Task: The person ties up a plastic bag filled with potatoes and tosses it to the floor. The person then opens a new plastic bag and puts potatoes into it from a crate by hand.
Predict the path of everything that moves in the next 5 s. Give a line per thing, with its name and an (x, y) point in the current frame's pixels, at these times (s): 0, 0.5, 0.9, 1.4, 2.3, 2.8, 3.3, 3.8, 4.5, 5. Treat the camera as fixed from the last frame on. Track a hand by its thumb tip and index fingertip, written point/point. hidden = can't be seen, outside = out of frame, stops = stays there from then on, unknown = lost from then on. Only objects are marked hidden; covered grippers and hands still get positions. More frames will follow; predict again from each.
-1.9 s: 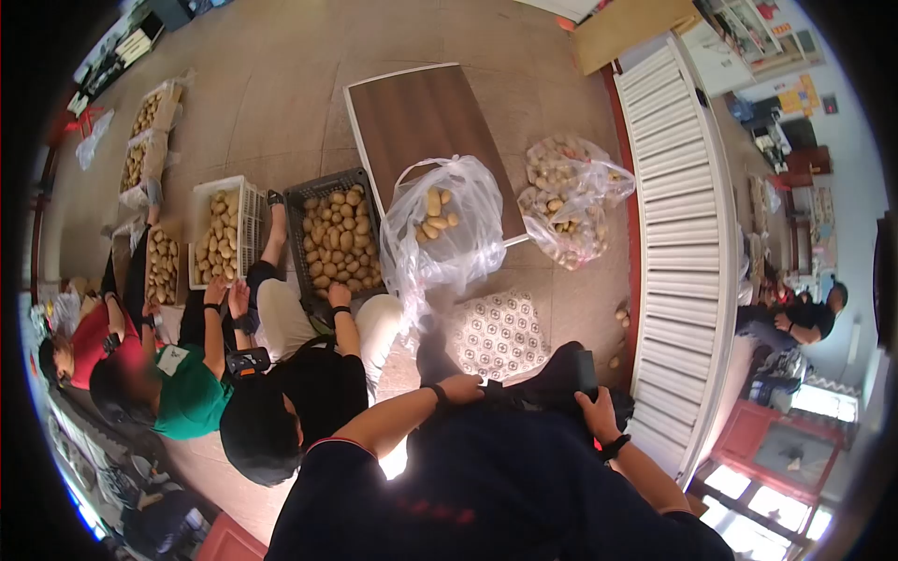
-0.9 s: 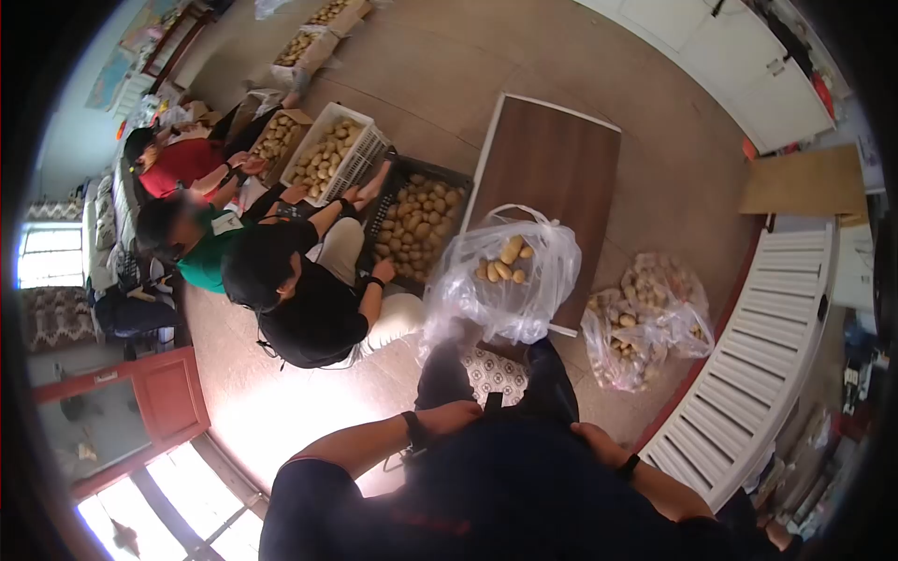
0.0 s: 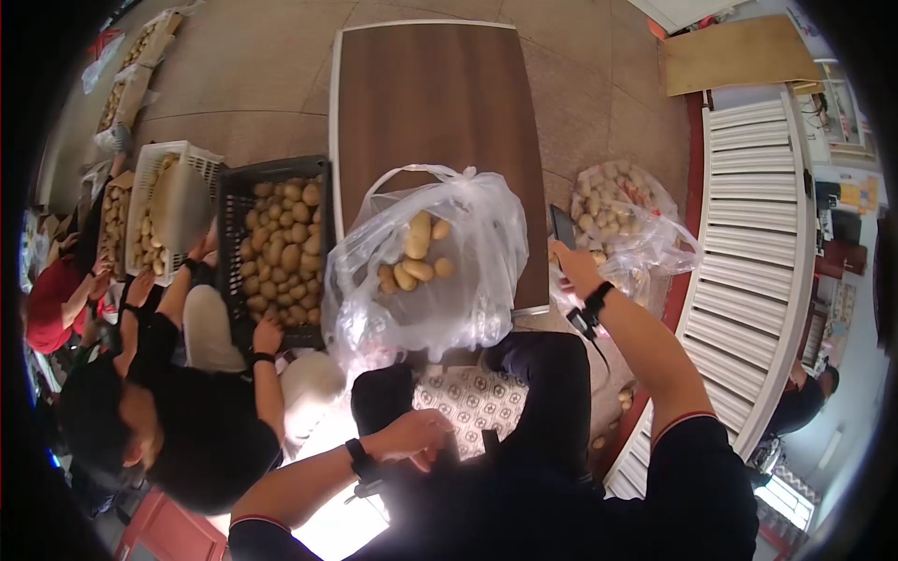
dark smartphone: (563, 229) (536, 227) (528, 283) stops
oblong potato: (417, 269) (417, 269) (417, 269) (417, 269) (417, 269) (417, 269) (417, 269) (412, 268) (381, 294) (324, 284)
left hand: (445, 431)/(449, 433) (472, 341)/(475, 343) (492, 373)/(492, 372) (368, 412)/(370, 407) (388, 388)/(389, 390) (414, 485)/(414, 484) (386, 325)/(397, 323) (349, 302)/(355, 299) (361, 297)/(376, 291) (308, 296)/(318, 287)
right hand: (555, 241)/(558, 262) (519, 246)/(545, 250) (519, 298)/(546, 293) (561, 358)/(558, 350) (550, 389)/(550, 389) (554, 455)/(556, 453) (439, 327)/(439, 312) (414, 288)/(398, 278) (374, 307)/(376, 292) (436, 288)/(431, 275)

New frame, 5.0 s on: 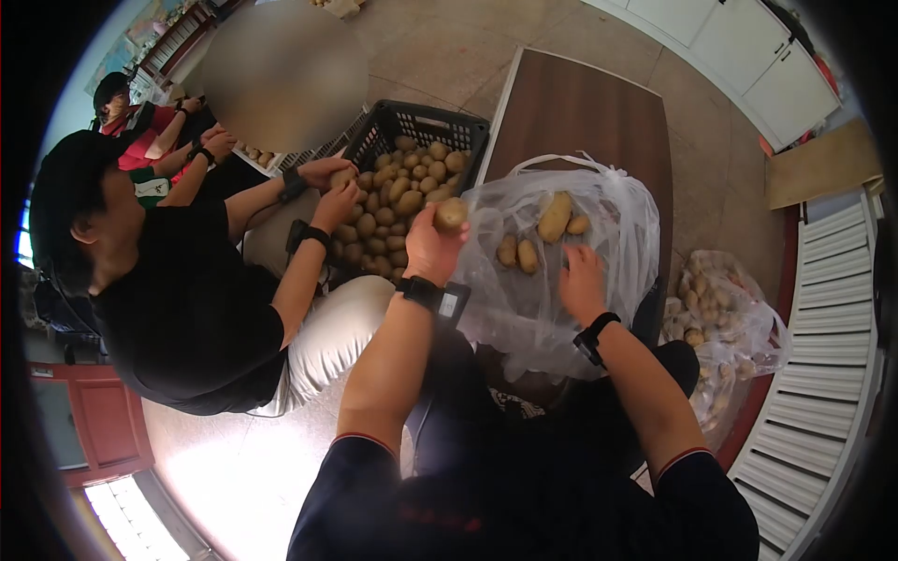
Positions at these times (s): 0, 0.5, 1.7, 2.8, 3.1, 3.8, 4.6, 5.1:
oblong potato: (449, 215) (414, 225) hidden hidden hidden hidden hidden hidden
small round potato: (572, 262) (580, 277) (488, 241) (410, 232) (412, 229) hidden hidden hidden
brownish potato: (507, 251) (507, 251) hidden (522, 273) (531, 281) (526, 243) (442, 218) (417, 228)
oval potato: (528, 255) (528, 255) (528, 255) (528, 255) (528, 255) (529, 256) (531, 256) (539, 270)
left hand: (433, 206)/(447, 204) (399, 222)/(406, 217) (485, 224)/(498, 227) (410, 224)/(401, 217) (421, 229)/(406, 223) (489, 224)/(491, 223) (436, 212)/(443, 205) (411, 224)/(407, 217)
right hand: (567, 268)/(566, 251) (579, 290)/(575, 271) (518, 240)/(509, 243) (525, 281)/(521, 274) (540, 292)/(541, 284) (544, 232)/(540, 258) (538, 272)/(531, 254) (543, 289)/(540, 272)

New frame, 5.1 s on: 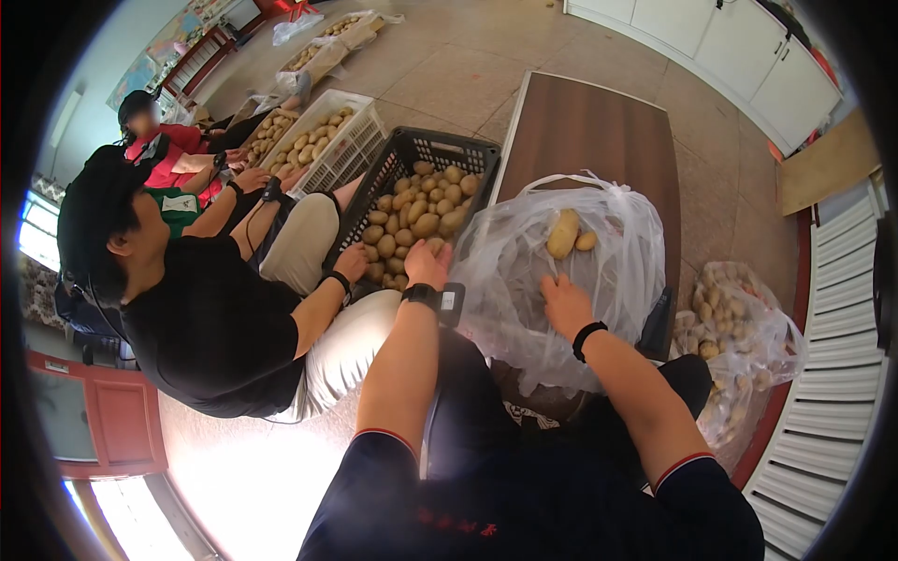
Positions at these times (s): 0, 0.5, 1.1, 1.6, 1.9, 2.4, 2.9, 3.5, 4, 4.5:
oval potato: (549, 285) (569, 291) (504, 257) (447, 238) (436, 245) (430, 250) hidden hidden hidden hidden
small oval potato: (585, 241) (585, 241) (585, 241) (585, 241) (583, 240) (585, 260) (565, 268) (504, 246) (452, 240) (437, 246)
left hand: (426, 242)/(423, 237) (432, 244)/(436, 243) (494, 240)/(508, 241) (435, 232)/(445, 233) (424, 240)/(430, 238) (448, 255)/(432, 258) (425, 236)/(432, 243) (490, 233)/(507, 239) (451, 236)/(451, 231) (444, 251)/(430, 244)
right hand: (552, 302)/(548, 286) (568, 285)/(565, 287) (508, 246)/(503, 249) (581, 257)/(584, 242) (586, 256)/(584, 235) (584, 278)/(581, 266) (567, 265)/(562, 259) (502, 241)/(504, 254) (541, 244)/(545, 227) (555, 245)/(558, 217)

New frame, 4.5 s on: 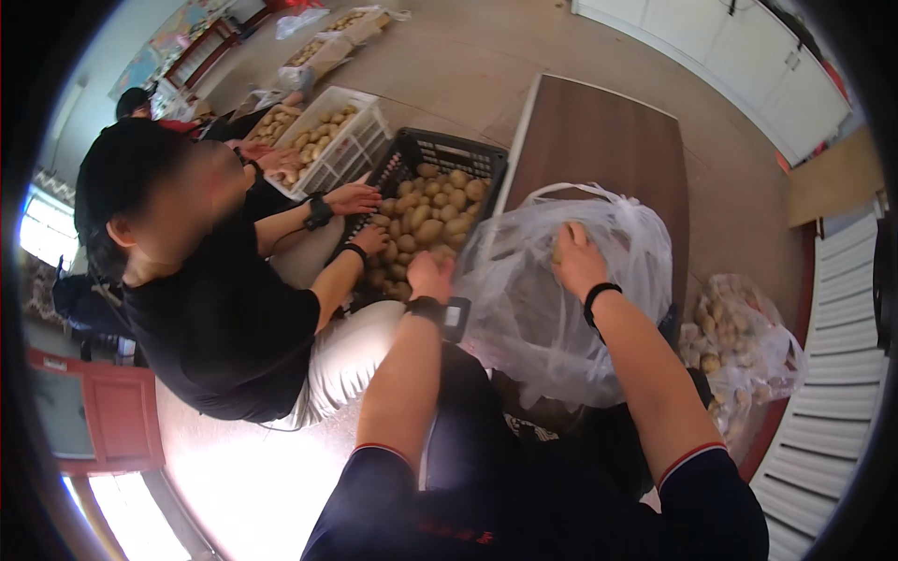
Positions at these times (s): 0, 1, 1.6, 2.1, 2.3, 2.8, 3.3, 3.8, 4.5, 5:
large long potato: (568, 243) (574, 274) (587, 284) (542, 268) (509, 279) (439, 249) hidden hidden hidden hidden
clear plastic bag with red print: (564, 292) (564, 292) (564, 292) (564, 292) (564, 292) (564, 292) (564, 292) (570, 310) (586, 263) (559, 284)
left hand: (448, 261)/(433, 253) (445, 269)/(428, 261) (441, 246)/(444, 246) (484, 247)/(491, 250) (491, 250)/(512, 261) (415, 239)/(421, 243) (440, 251)/(427, 254) (508, 313)/(493, 300) (552, 245)/(560, 242) (465, 203)/(480, 191)
right hand: (563, 259)/(567, 231) (572, 301)/(571, 273) (585, 292)/(598, 273) (561, 265)/(549, 263) (525, 266)/(517, 273) (547, 275)/(539, 279) (592, 307)/(601, 290) (616, 337)/(633, 324) (594, 262)/(590, 238) (667, 241)/(661, 223)

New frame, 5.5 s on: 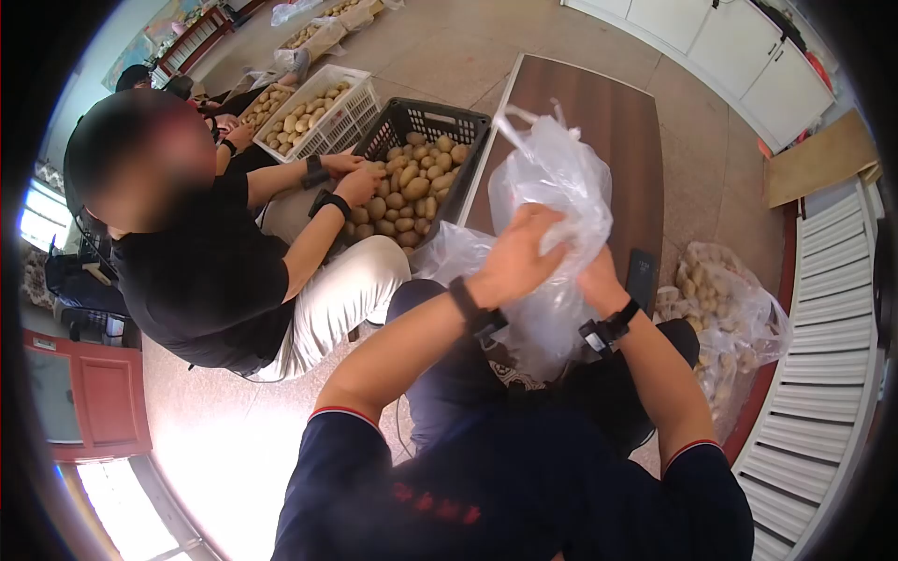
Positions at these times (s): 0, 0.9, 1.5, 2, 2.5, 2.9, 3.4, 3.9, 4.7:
clear plastic bag with red print: (550, 231) (530, 230) (678, 211) (716, 292) (734, 283) (728, 303) (652, 310) (649, 279) (655, 219)
knotted clear plastic bag: (452, 257) (487, 215) (510, 187) (553, 221) (682, 260) stops
left hand: (566, 252)/(558, 216) (450, 181)/(452, 185) (506, 221)/(484, 197) (464, 177)/(468, 183) (667, 297)/(664, 202) (698, 297)/(702, 286) (663, 229)/(663, 214) (655, 244)/(657, 226) (645, 208)/(661, 204)
right hand: (561, 248)/(565, 224) (590, 225)/(589, 226) (814, 202)/(801, 177) (832, 322)/(826, 300) (804, 257)/(789, 226) (794, 306)/(807, 227) (666, 291)/(658, 255) (646, 292)/(641, 268) (635, 287)/(645, 241)

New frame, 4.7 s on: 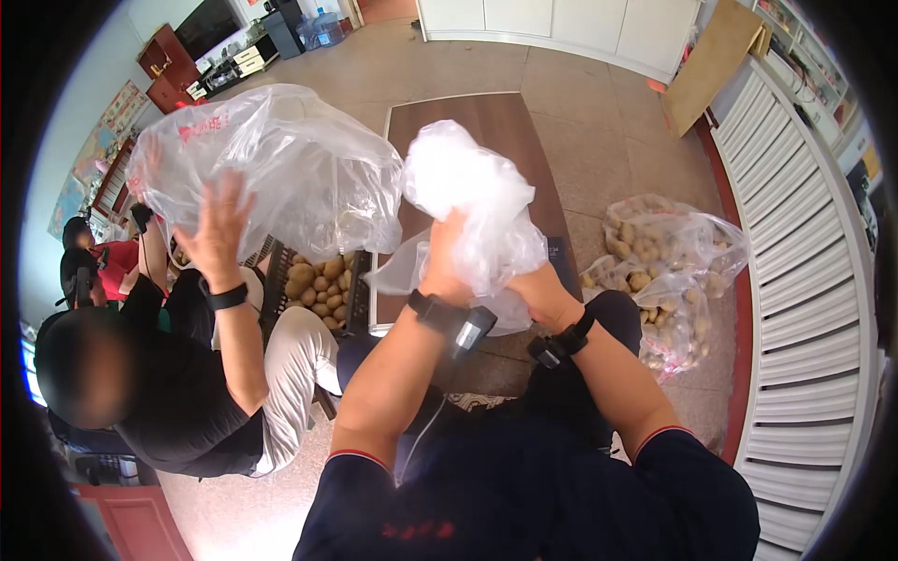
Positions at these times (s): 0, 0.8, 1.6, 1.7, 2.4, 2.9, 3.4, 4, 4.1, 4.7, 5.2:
clear plastic bag with red print: (474, 210) (443, 234) (474, 240) (469, 241) (443, 229) (471, 251) (475, 249) (487, 242) (493, 242) (499, 243) (506, 255)
left hand: (466, 205)/(485, 193) (468, 242)/(472, 244) (480, 267)/(480, 239) (472, 266)/(474, 247) (465, 263)/(465, 236) (451, 265)/(441, 255) (471, 265)/(478, 246) (489, 274)/(461, 251) (492, 279)/(465, 252) (500, 288)/(481, 260) (501, 293)/(488, 264)
right hand: (492, 276)/(494, 232) (481, 335)/(467, 316) (512, 279)/(509, 268) (517, 280)/(513, 267) (509, 272)/(504, 270) (541, 275)/(546, 270) (504, 277)/(498, 274) (503, 289)/(499, 275) (503, 281)/(500, 266) (501, 293)/(501, 263) (514, 292)/(507, 274)

